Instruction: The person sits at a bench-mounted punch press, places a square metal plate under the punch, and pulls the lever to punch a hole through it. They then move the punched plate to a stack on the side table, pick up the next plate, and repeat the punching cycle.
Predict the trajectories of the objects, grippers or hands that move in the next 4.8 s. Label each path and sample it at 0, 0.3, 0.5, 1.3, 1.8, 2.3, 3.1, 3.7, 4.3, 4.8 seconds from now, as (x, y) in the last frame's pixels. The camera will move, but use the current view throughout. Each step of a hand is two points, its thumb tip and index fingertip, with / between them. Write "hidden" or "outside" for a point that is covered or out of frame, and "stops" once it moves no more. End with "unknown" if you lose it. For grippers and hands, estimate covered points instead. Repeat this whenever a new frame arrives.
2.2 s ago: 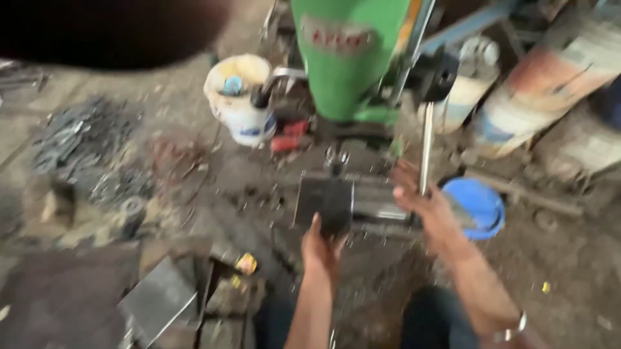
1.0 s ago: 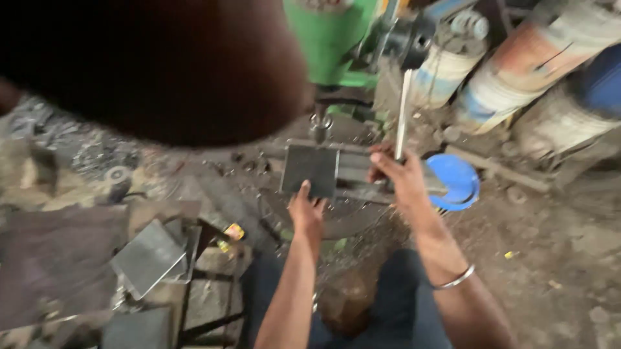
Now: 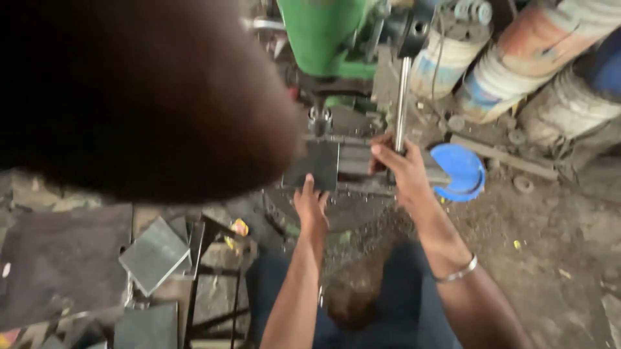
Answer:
steel press lever with black grip: (402, 109) (410, 118) (406, 120) (405, 126) (404, 123) (399, 129) (400, 127) (387, 121) (387, 119) (391, 125)
left hand: (310, 178)/(300, 187) (312, 189)/(304, 196) (311, 189)/(309, 190) (311, 190)/(310, 188) (310, 195)/(299, 205) (310, 191)/(308, 190) (310, 191)/(309, 191) unknown
right hand: (377, 149)/(376, 144) (383, 154)/(381, 150) (381, 156)/(379, 153) (379, 162)/(377, 159) (379, 159)/(377, 157) (375, 164)/(373, 162) (376, 161)/(374, 160) (367, 155)/(365, 151) (364, 156)/(362, 156) (365, 160)/(363, 157)

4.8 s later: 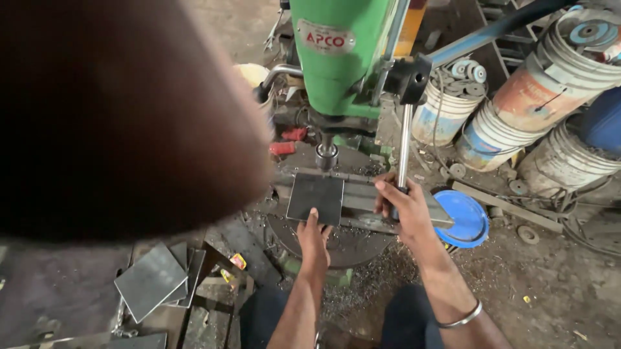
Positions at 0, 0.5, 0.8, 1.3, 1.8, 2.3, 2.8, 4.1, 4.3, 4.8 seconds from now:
square dark metal plate: (315, 199) (315, 196) (317, 194) (315, 191) (311, 190) (309, 178) (309, 178) (303, 190) (300, 190) (296, 195)
steel press lever with black grip: (405, 152) (404, 147) (404, 145) (400, 142) (395, 144) (393, 128) (393, 124) (386, 147) (395, 152) (394, 153)
left hand: (314, 212)/(313, 211) (314, 209)/(314, 208) (314, 207)/(316, 205) (313, 204)/(313, 203) (309, 204)/(311, 203) (307, 191)/(306, 190) (305, 189)/(306, 185) (297, 198)/(297, 194) (292, 199)/(293, 195) (301, 205)/(298, 201)
right hand: (380, 185)/(377, 183) (378, 182)/(376, 181) (379, 184)/(377, 183) (376, 179)/(376, 179) (372, 177)/(371, 178) (369, 164)/(380, 146) (369, 160)/(378, 154) (369, 180)/(403, 139) (377, 165)/(376, 131) (391, 187)/(426, 146)

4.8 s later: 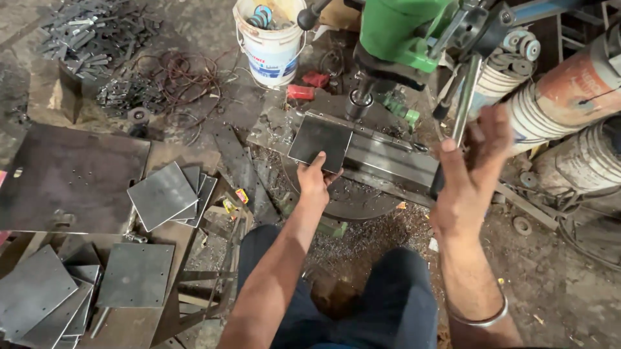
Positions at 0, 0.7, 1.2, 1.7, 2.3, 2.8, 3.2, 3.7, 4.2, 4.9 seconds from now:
steel press lever with black grip: (464, 107) (452, 100) (456, 93) (459, 90) (462, 87) (462, 83) (459, 86) (456, 87) stops
left hand: (323, 154)/(319, 150) (325, 152)/(321, 148) (327, 150)/(323, 146) (329, 149)/(323, 145) (318, 149)/(317, 147) (313, 150)/(315, 153) (302, 151)/(304, 156) (305, 146)/(303, 150) stops
right hand: (449, 145)/(504, 106) (419, 120)/(421, 137) (432, 102)/(431, 120) (437, 97)/(438, 111) (446, 84)/(449, 97) (449, 83)/(453, 85) (446, 83)/(452, 89) (446, 86)/(455, 82) (448, 80)/(453, 87) (447, 81)/(453, 89)

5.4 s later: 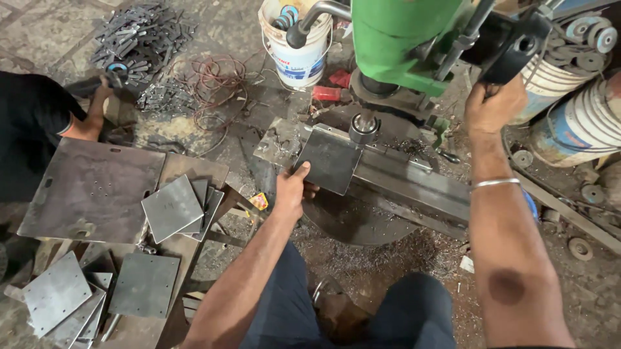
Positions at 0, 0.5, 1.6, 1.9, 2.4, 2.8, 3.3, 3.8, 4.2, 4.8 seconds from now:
square dark metal plate: (327, 161) (326, 159) (343, 167) (344, 168) (344, 166) (343, 165) (342, 168) (343, 171) (341, 171) (339, 176)
steel press lever with black grip: (493, 87) (488, 84) (451, 148) (457, 147) (460, 126) (490, 90) (492, 88) (491, 87) (491, 89) (501, 84)
left hand: (307, 163)/(309, 166) (305, 163)/(307, 165) (323, 170)/(326, 174) (323, 169)/(324, 173) (323, 168)/(325, 168) (323, 167)/(326, 170) (318, 175)/(321, 180) (318, 180)/(319, 181) (320, 186)/(321, 191) (327, 192)/(332, 203)
right hand: (487, 82)/(494, 69) (477, 88)/(487, 80) (406, 192)/(448, 154) (409, 189)/(439, 159) (416, 148)/(415, 168) (466, 92)/(466, 110) (472, 83)/(476, 98) (476, 82)/(482, 92) (478, 78)/(485, 97) (492, 50)/(498, 37)

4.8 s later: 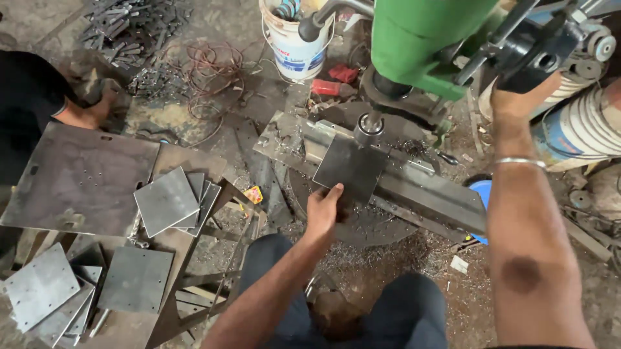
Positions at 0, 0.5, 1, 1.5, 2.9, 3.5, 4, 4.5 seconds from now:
square dark metal plate: (350, 169) (346, 168) (349, 174) (445, 258) (364, 176) (370, 176) stops
steel press lever with black grip: (519, 85) (472, 127) (480, 198) (455, 182) (450, 169) (486, 116) (501, 107) (491, 114)
left hand: (338, 183)/(343, 195) (339, 179)/(341, 188) (342, 181)/(343, 187) (445, 257)/(435, 267) (361, 188)/(362, 187) (365, 187)/(366, 183) stops
right hand: (513, 51)/(519, 40) (437, 146)/(435, 158) (445, 210)/(525, 167) (420, 211)/(460, 171) (411, 206)/(473, 180) (449, 128)/(449, 132) (475, 107)/(475, 110) (458, 124)/(462, 130)

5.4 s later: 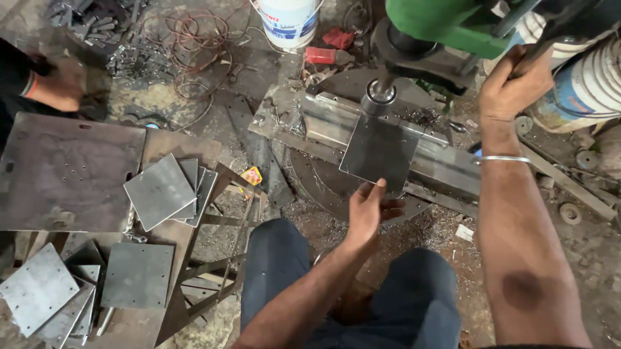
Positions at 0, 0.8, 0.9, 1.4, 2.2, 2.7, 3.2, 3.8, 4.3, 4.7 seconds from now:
square dark metal plate: (379, 153) (370, 163) (371, 163) (368, 169) (360, 162) (370, 185) (331, 176) (338, 151) stops
steel press lever with black grip: (533, 55) (517, 65) (516, 66) (530, 59) (484, 100) (588, 215) (569, 215) (548, 214) (494, 168) (489, 134)
left hand: (379, 180)/(386, 188) (366, 182)/(376, 194) (367, 181)/(377, 191) (359, 182)/(364, 200) (357, 174)/(364, 193) (359, 203)/(347, 211) (322, 201)/(312, 190) (327, 162)/(326, 157) stops
right hand: (520, 48)/(523, 50) (510, 58)/(518, 49) (511, 61)/(518, 47) (518, 42)/(534, 28) (448, 123)/(449, 130) (547, 259)/outside (591, 259)/outside (496, 245)/(600, 184) (439, 216)/(474, 193) (429, 185)/(492, 145)

